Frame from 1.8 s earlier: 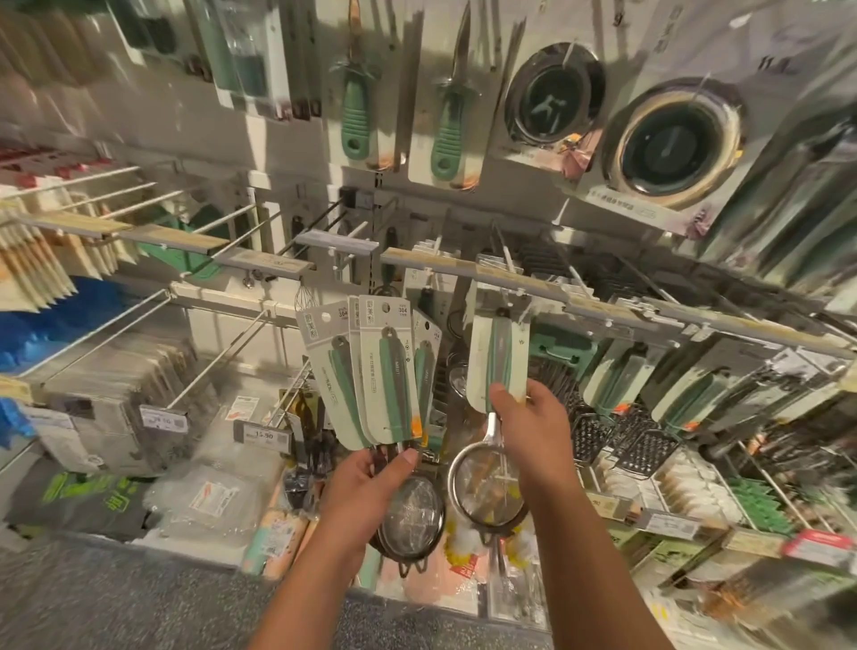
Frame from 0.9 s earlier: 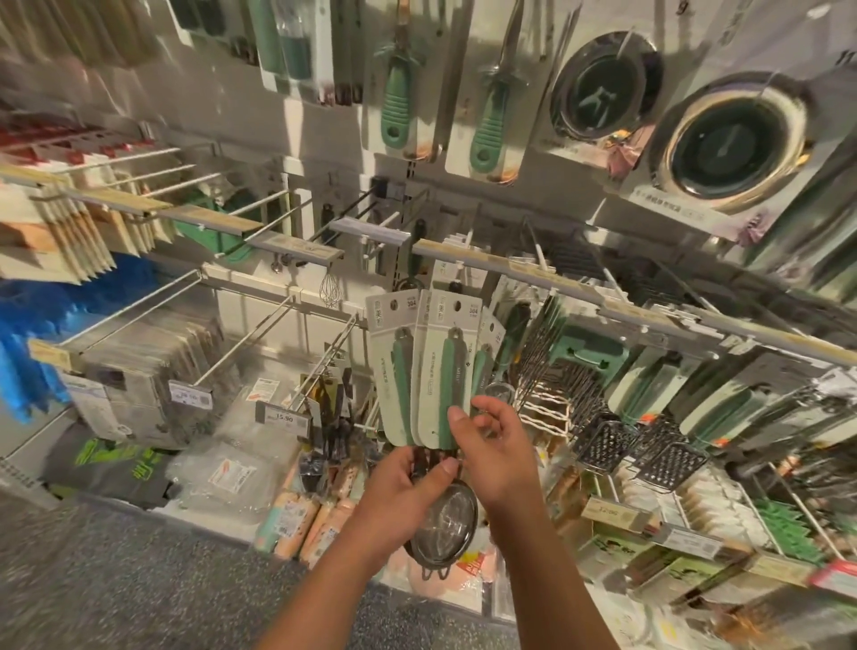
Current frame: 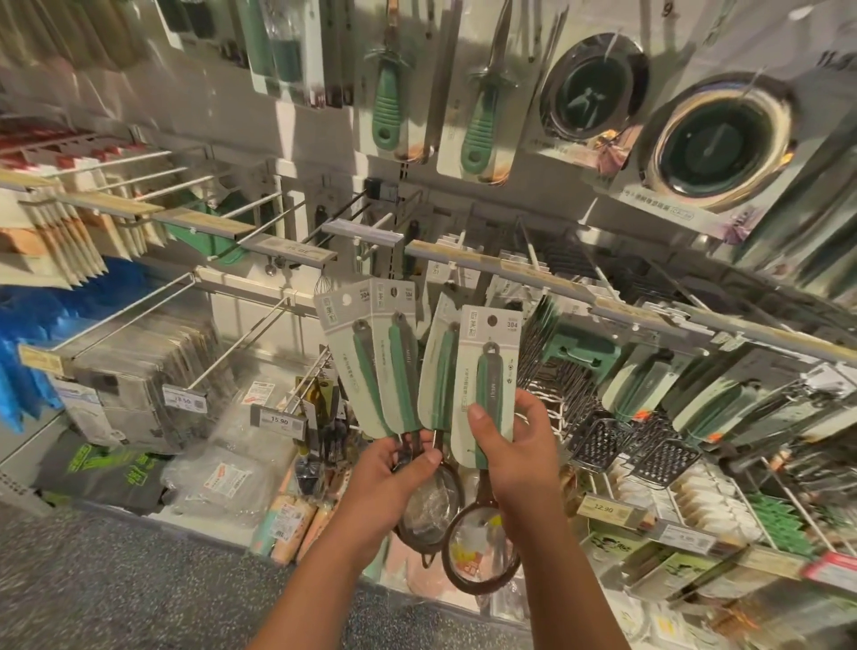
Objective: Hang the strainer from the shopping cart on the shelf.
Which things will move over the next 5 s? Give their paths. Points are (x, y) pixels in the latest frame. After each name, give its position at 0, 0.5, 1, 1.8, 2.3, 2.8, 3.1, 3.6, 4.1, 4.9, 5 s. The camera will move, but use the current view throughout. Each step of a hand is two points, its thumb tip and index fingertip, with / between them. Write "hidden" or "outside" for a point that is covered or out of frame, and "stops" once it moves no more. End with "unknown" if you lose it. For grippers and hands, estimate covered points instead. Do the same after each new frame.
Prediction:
green-handled mesh strainer: (486, 442) (515, 426) (494, 345) (494, 345) hidden hidden hidden hidden hidden hidden hidden
green-handled mesh strainer: (439, 415) (440, 415) (430, 417) (455, 428) (484, 436) (510, 423) (502, 384) (499, 351) hidden hidden hidden
green-handled mesh strainer: (406, 413) (411, 408) (398, 407) (406, 413) (422, 413) (421, 413) (418, 418) (436, 428) (480, 430) (507, 407) (504, 404)
green-handled mesh strainer: (376, 409) (379, 405) (366, 406) (375, 410) (391, 410) (390, 411) (386, 416) (404, 421) stops
left hand: (437, 456)/(431, 441) (439, 452)/(434, 436) (427, 451)/(426, 434) (419, 433)/(433, 450) (433, 431)/(448, 445) (430, 434)/(444, 445) (426, 436)/(442, 450) (437, 449)/(454, 469) (429, 440)/(446, 462) (425, 438)/(440, 456) (424, 437)/(439, 454)
right hand: (469, 410)/(495, 391) (522, 377)/(531, 366) (487, 386)/(510, 379) (457, 399)/(462, 392) (489, 412)/(500, 400) (519, 391)/(530, 387) (510, 363)/(539, 355) (440, 387)/(434, 402) (487, 393)/(483, 386) (525, 355)/(521, 353) (526, 352)/(526, 339)

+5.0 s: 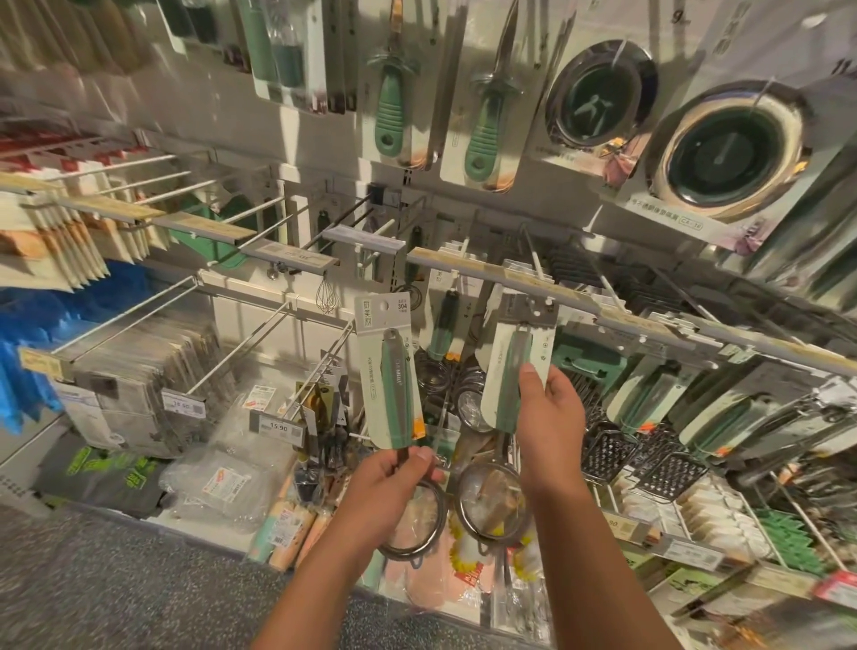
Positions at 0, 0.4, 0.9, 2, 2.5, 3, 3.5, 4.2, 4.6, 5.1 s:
green-handled mesh strainer: (508, 415) (497, 364) (497, 364) hidden hidden hidden hidden hidden hidden hidden
green-handled mesh strainer: (399, 429) (407, 428) (443, 448) (498, 409) (500, 371) (500, 371) (500, 371) hidden hidden hidden
left hand: (425, 448)/(440, 466) (432, 444)/(445, 461) (435, 433)/(468, 499) (428, 425)/(456, 447) (393, 433)/(419, 457) (455, 526)/(463, 537) outside outside outside outside
right hand: (530, 362)/(531, 349) (490, 392)/(486, 386) (452, 389)/(448, 391) (522, 347)/(517, 347) (505, 409)/(503, 423) (529, 558)/(514, 570) outside outside outside outside

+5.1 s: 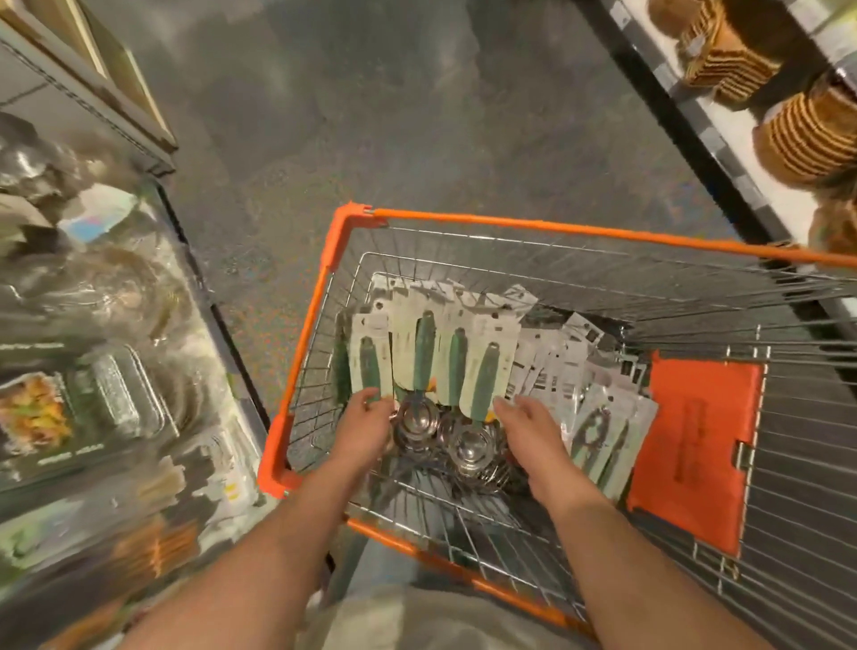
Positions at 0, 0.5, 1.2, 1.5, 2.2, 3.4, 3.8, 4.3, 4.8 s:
green-handled steel egg strainer: hidden hidden hidden hidden hidden hidden hidden (395, 379) (376, 367)
left hand: (387, 395)/(377, 388) (392, 384)/(347, 366) (384, 372)/(362, 372) (395, 351)/(378, 342) (428, 368)/(391, 345) (439, 377)/(411, 355) (435, 391)/(423, 377) (422, 398)/(409, 376) (410, 385)/(385, 358)
right hand: (500, 395)/(517, 391) (477, 385)/(505, 382) (485, 391)/(483, 388) (479, 363)/(483, 379) (464, 366)/(489, 373) (468, 369)/(509, 384) (456, 360)/(484, 382) (456, 383)/(480, 390) (487, 375)/(495, 366)

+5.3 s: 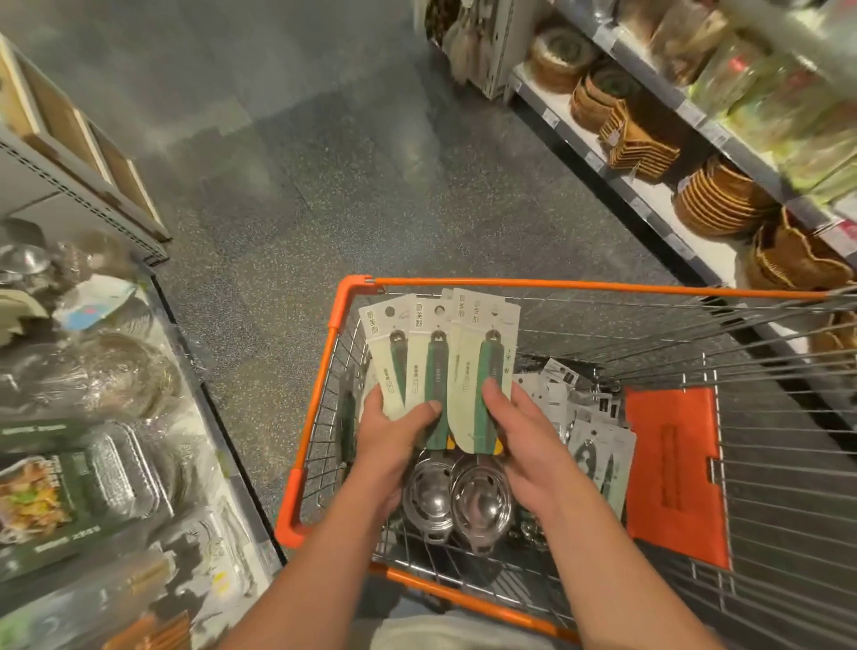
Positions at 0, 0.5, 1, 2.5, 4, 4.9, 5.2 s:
green-handled steel egg strainer: (487, 415) (495, 418) (505, 447) hidden hidden hidden hidden
green-handled steel egg strainer: (434, 415) (451, 408) (429, 421) hidden hidden hidden hidden
green-handled steel egg strainer: (400, 395) (415, 379) (370, 398) hidden hidden hidden hidden
left hand: (438, 411)/(417, 383) (454, 379)/(443, 368) (463, 391)/(433, 371) unknown
right hand: (480, 385)/(470, 378) (498, 375)/(479, 365) (482, 372)/(471, 356) unknown

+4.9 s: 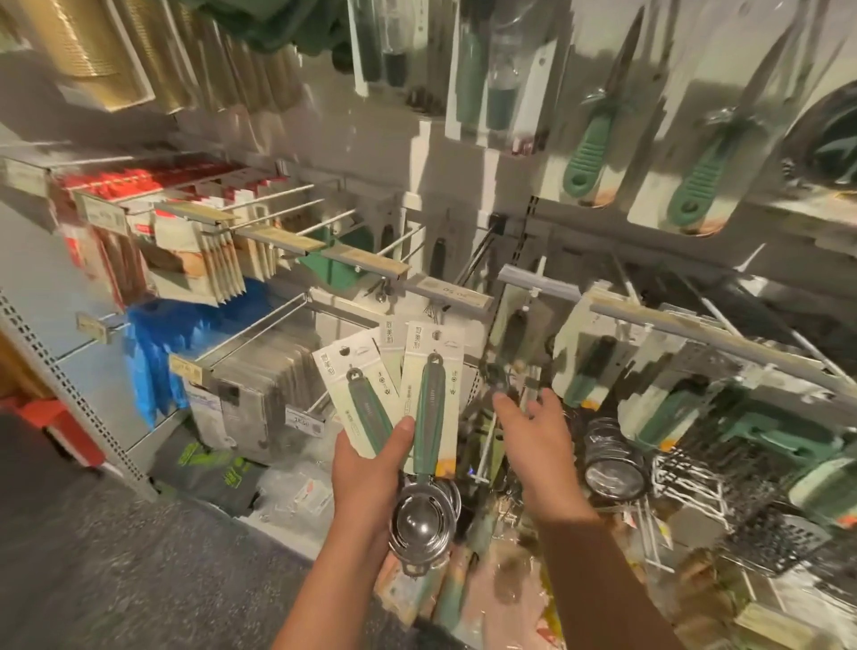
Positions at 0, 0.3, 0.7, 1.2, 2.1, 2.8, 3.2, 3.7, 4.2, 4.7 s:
green-handled steel egg strainer: (510, 351) (494, 325) (494, 325) hidden hidden hidden hidden hidden hidden hidden
green-handled steel egg strainer: (427, 449) (430, 452) (451, 445) (487, 447) (492, 327) hidden hidden hidden hidden hidden
green-handled steel egg strainer: (394, 348) (407, 354) (426, 404) (436, 429) (427, 428) (470, 435) (501, 432) (508, 412) (508, 404) (498, 344)
green-handled steel egg strainer: (379, 432) (383, 433) (388, 428) (392, 429) (383, 430) (406, 434) (402, 431) (405, 429) (400, 429) (413, 434)
left hand: (409, 416)/(387, 401) (415, 429)/(408, 410) (416, 417)/(410, 401) (420, 424)/(409, 410) (411, 418)/(402, 402) (434, 429)/(426, 405) (429, 425)/(415, 402) (431, 424)/(418, 399) (425, 419)/(410, 394) (434, 415)/(432, 396)
right hand: (501, 381)/(538, 373) (435, 424)/(441, 423) (452, 425)/(462, 419) (494, 429)/(503, 415) (475, 389)/(493, 372) (464, 415)/(475, 410) (501, 418)/(509, 405) (507, 396)/(514, 383) (514, 372)/(522, 368) (471, 400)/(472, 394)

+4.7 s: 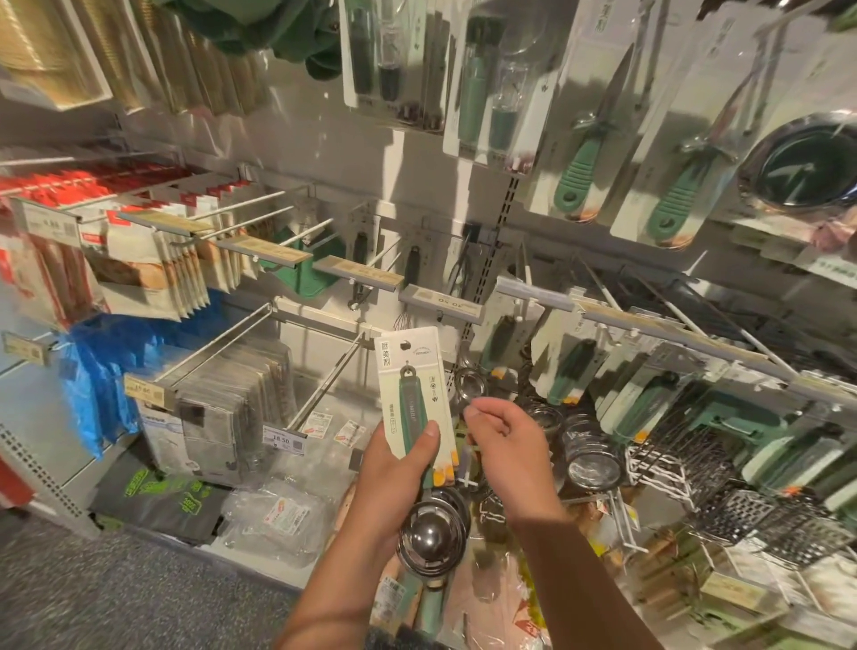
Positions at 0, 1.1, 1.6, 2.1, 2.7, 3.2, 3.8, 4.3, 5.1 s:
green-handled steel egg strainer: (418, 445) (477, 441) (496, 424) (500, 369) (500, 369) hidden hidden hidden hidden
green-handled steel egg strainer: hidden (422, 444) (422, 445) (424, 444) (452, 445) (488, 420) (494, 378) (494, 378) hidden
left hand: (435, 424)/(430, 405) (419, 427)/(422, 417) (418, 425)/(419, 414) (420, 426)/(421, 415) (443, 437)/(443, 426) (444, 431)/(446, 421) (432, 438)/(437, 427) (523, 526)/(530, 536) outside
right hand: (468, 407)/(469, 401) (511, 411)/(500, 417) (534, 382)/(527, 382) (498, 406)/(496, 399) (477, 421)/(465, 425) (520, 390)/(513, 390) (515, 395)/(511, 406) (569, 557)/(561, 569) outside

